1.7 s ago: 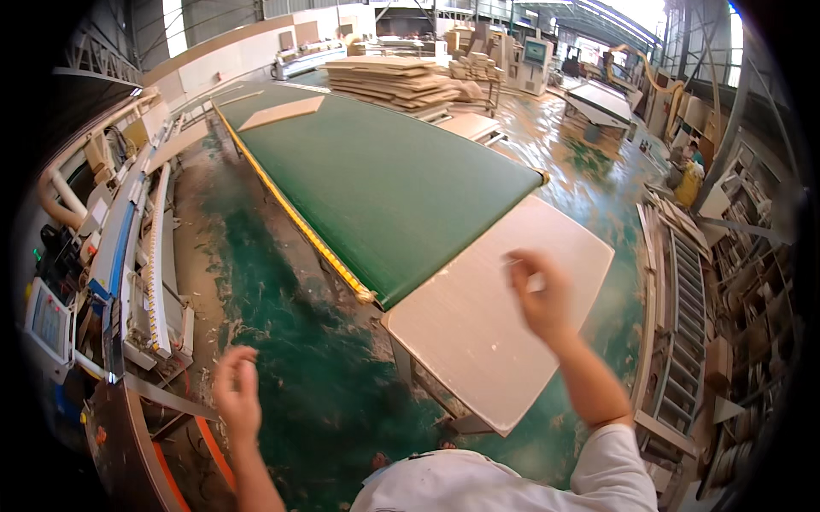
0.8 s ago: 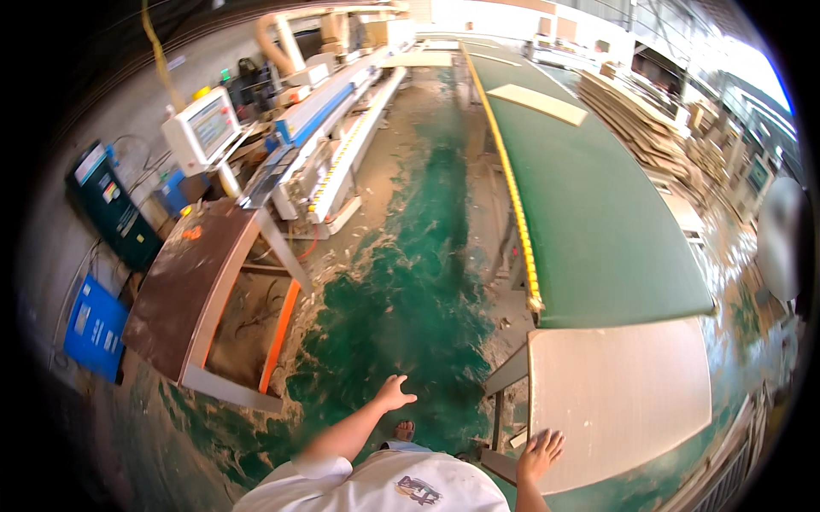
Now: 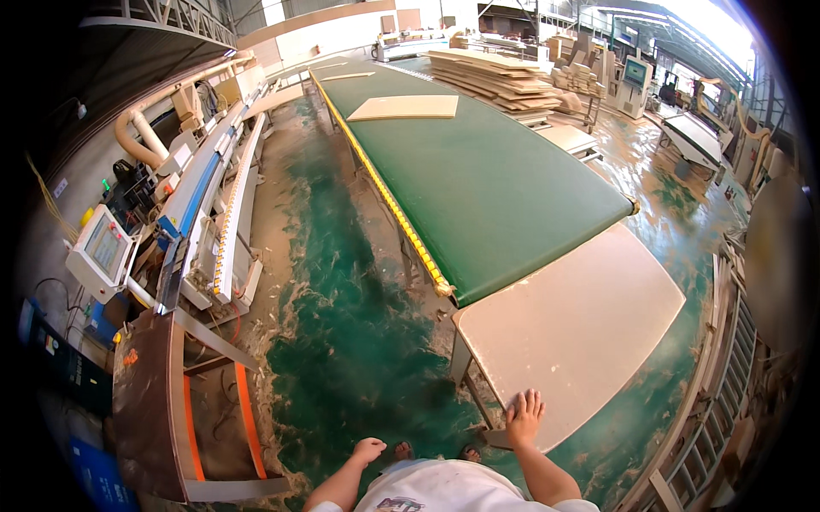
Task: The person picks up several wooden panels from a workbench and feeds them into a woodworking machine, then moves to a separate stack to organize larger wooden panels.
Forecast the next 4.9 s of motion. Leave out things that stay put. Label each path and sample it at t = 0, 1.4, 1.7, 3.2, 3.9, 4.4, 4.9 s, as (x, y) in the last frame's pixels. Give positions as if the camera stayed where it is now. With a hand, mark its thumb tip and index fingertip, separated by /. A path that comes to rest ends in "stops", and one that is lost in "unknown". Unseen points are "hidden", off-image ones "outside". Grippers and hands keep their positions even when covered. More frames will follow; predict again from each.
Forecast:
wide wooden panel with white label: (405, 108) (405, 108) (405, 108) (405, 108) (405, 108) (405, 108) (572, 285)

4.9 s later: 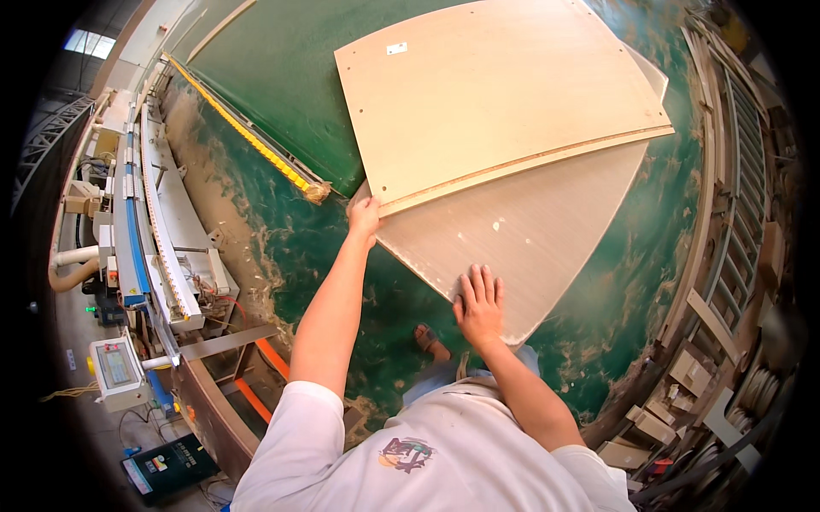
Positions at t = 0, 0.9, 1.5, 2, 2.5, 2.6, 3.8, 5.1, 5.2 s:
wide wooden panel with white label: (497, 96) (580, 198) (422, 241) (209, 319) (177, 382) (171, 381) (134, 333) (149, 305) (148, 307)
left hand: (379, 196)/(381, 197) (364, 293)/(369, 303) (340, 245)/(346, 263) (241, 370)/(259, 369) (277, 452)/(293, 447) (280, 453)/(296, 447) (260, 415)/(276, 409) (209, 337)/(221, 335) (219, 336)/(230, 335)
right hand: (463, 299)/(467, 278) (689, 284)/(694, 283) (680, 322)/(672, 329) (432, 137)/(452, 144) (188, 244)/(205, 230) (182, 257)/(195, 244) (173, 250)/(179, 238) (193, 277)/(201, 277) (196, 283)/(205, 282)

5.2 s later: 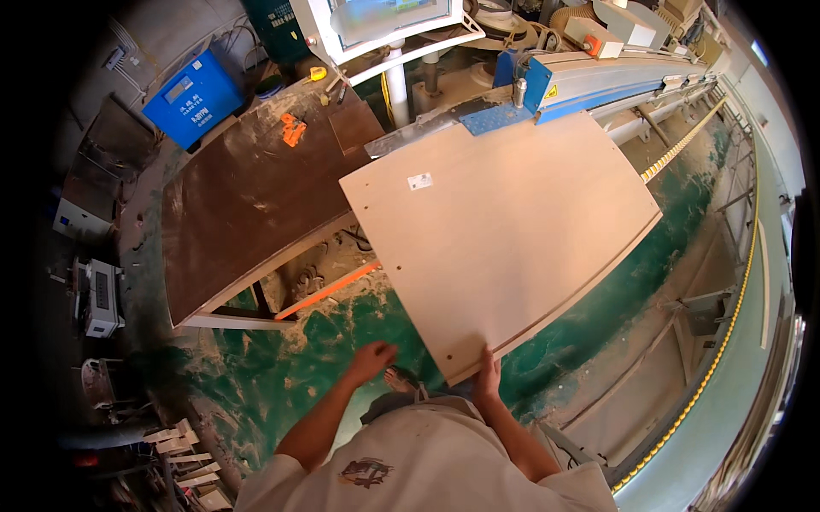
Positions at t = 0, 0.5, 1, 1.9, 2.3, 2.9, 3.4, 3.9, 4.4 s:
wide wooden panel with white label: (500, 224) (529, 209) (644, 140) stops
long narrow wooden panel with edge holes: (698, 451) (698, 451) (698, 451) outside outside (307, 460) (259, 299) (320, 215) (349, 187)
left hand: (392, 348)/(390, 355) (335, 384)/(331, 390) (370, 338)/(366, 339) (379, 494)/(377, 487) (371, 492)/(369, 482) (249, 311)/(254, 317) (181, 330)/(192, 338) (201, 348)/(216, 349) (209, 335)/(221, 334)
right hand: (493, 345)/(490, 338) (536, 327)/(531, 319) (449, 499)/(445, 494) outside outside outside (393, 308)/(387, 306) (417, 233)/(407, 236) (473, 196)/(496, 191)

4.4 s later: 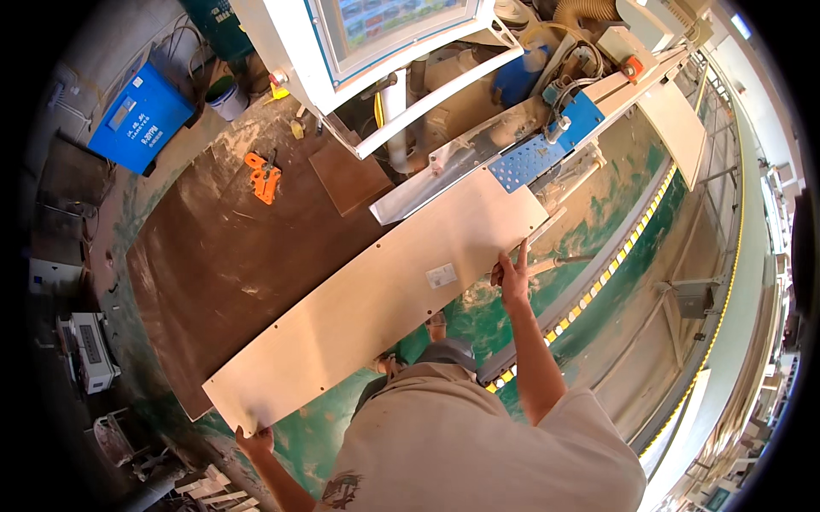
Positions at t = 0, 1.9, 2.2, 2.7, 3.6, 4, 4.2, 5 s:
long narrow wooden panel with edge holes: (382, 301) (443, 255) (464, 231) (522, 190) (748, 200) (748, 200) (748, 200) hidden
long narrow wooden panel with middle holes: (679, 442) (679, 442) (679, 442) (679, 442) (679, 442) (679, 442) (679, 442) outside
left hand: (236, 424)/(246, 417) (307, 382)/(304, 378) (301, 383)/(303, 381) (320, 358)/(322, 359) (343, 338)/(342, 340) (340, 372)/(335, 370) (348, 378)/(343, 377) outside
right hand: (503, 253)/(523, 239) (377, 345)/(376, 364) (400, 327)/(395, 345) (451, 291)/(444, 312) (514, 407)/(501, 403) outside outside outside

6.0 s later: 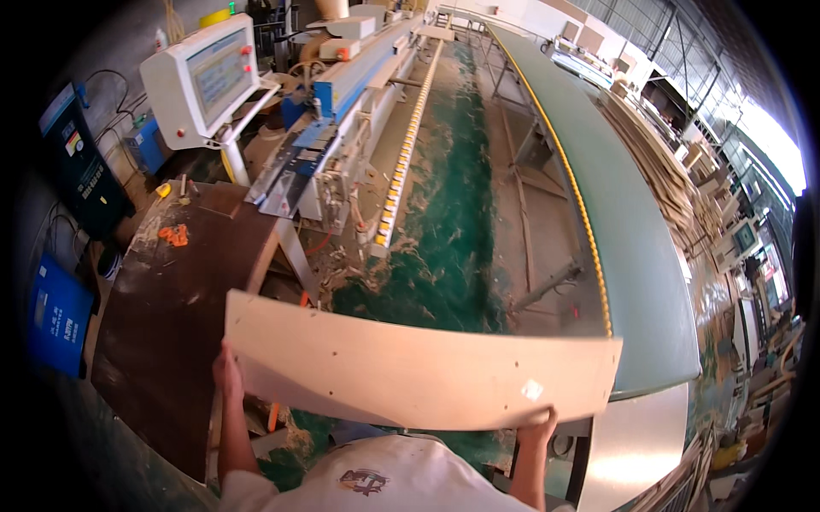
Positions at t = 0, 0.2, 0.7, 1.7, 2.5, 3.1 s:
long narrow wooden panel with middle holes: (420, 374) (356, 337) (263, 311) (280, 233) (289, 213) (298, 185)
left hand: (226, 345)/(236, 349) (186, 415)/(195, 412) (226, 488)/(223, 487) (248, 424)/(248, 425) (251, 406)/(262, 404) (286, 317)/(292, 316)
right hand: (550, 405)/(539, 395) (494, 307)/(480, 305) (325, 241)/(322, 250) (333, 189)/(347, 177) (343, 169)/(355, 161) (358, 139)/(366, 135)

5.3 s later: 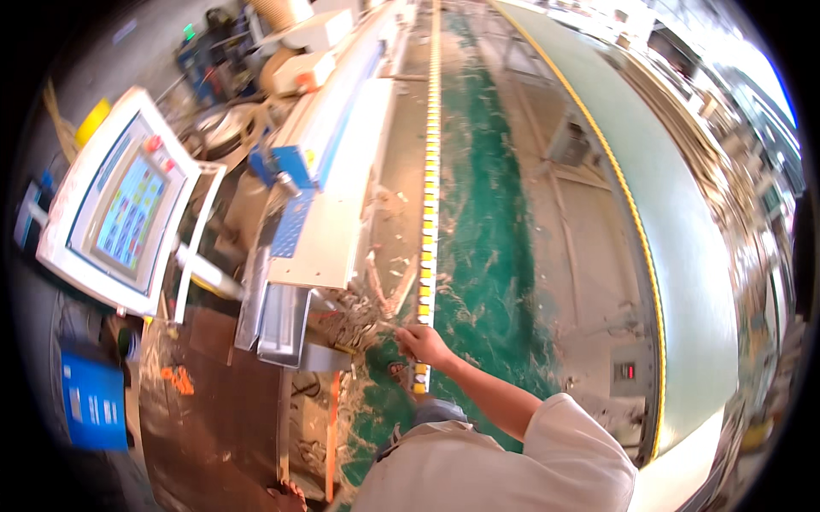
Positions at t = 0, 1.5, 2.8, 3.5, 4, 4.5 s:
left hand: (265, 490)/(275, 486) (649, 437)/(655, 423) (655, 428)/(653, 425) stops
right hand: (396, 332)/(399, 345) outside outside stops

